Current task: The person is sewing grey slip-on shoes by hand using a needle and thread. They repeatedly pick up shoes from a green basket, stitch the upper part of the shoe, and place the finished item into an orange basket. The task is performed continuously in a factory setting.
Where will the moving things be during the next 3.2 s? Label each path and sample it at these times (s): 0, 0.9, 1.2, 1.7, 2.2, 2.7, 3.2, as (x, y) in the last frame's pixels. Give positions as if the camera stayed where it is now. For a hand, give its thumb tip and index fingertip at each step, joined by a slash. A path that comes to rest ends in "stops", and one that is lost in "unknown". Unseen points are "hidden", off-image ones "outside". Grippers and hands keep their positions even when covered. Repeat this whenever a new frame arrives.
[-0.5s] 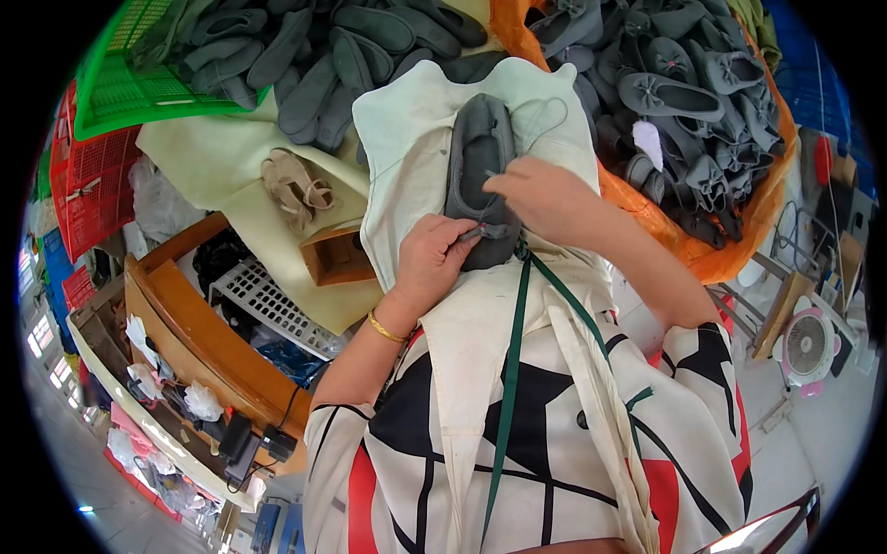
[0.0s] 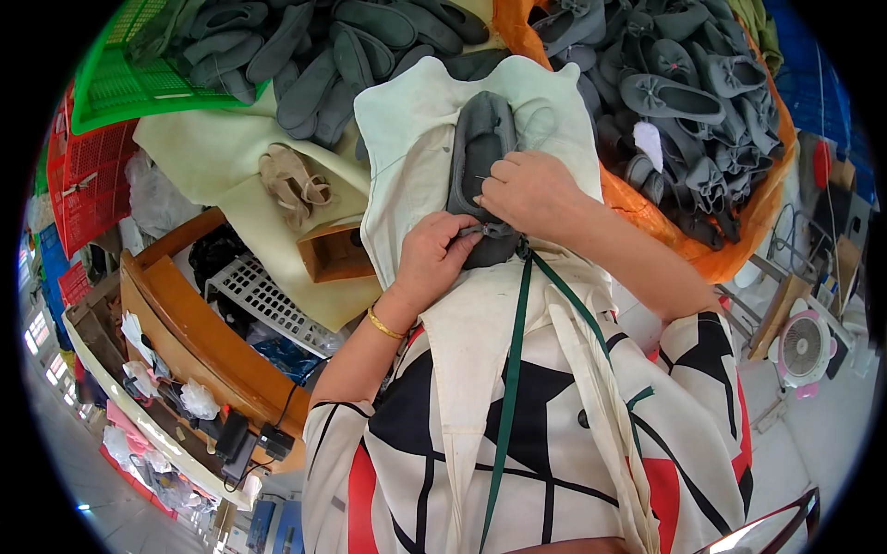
grey slip-on shoe with bow: (484, 175) (479, 181) (449, 155) (438, 212) (428, 211) (436, 193) (439, 192)
sewing needle with thread: (482, 177) (485, 171) (559, 165) (559, 157) (415, 141) (438, 158) (437, 166)
left hand: (475, 236)/(474, 225) (488, 249)/(454, 235) (406, 209)/(382, 198) (393, 128)/(397, 127) (399, 186)/(381, 182) (420, 179)/(405, 168) (429, 190)/(419, 180)
right hand: (493, 200)/(504, 199) (485, 175)/(504, 183) (537, 157)/(554, 167) (563, 164)/(574, 166) (426, 155)/(423, 138) (443, 174)/(434, 154) (445, 178)/(434, 161)

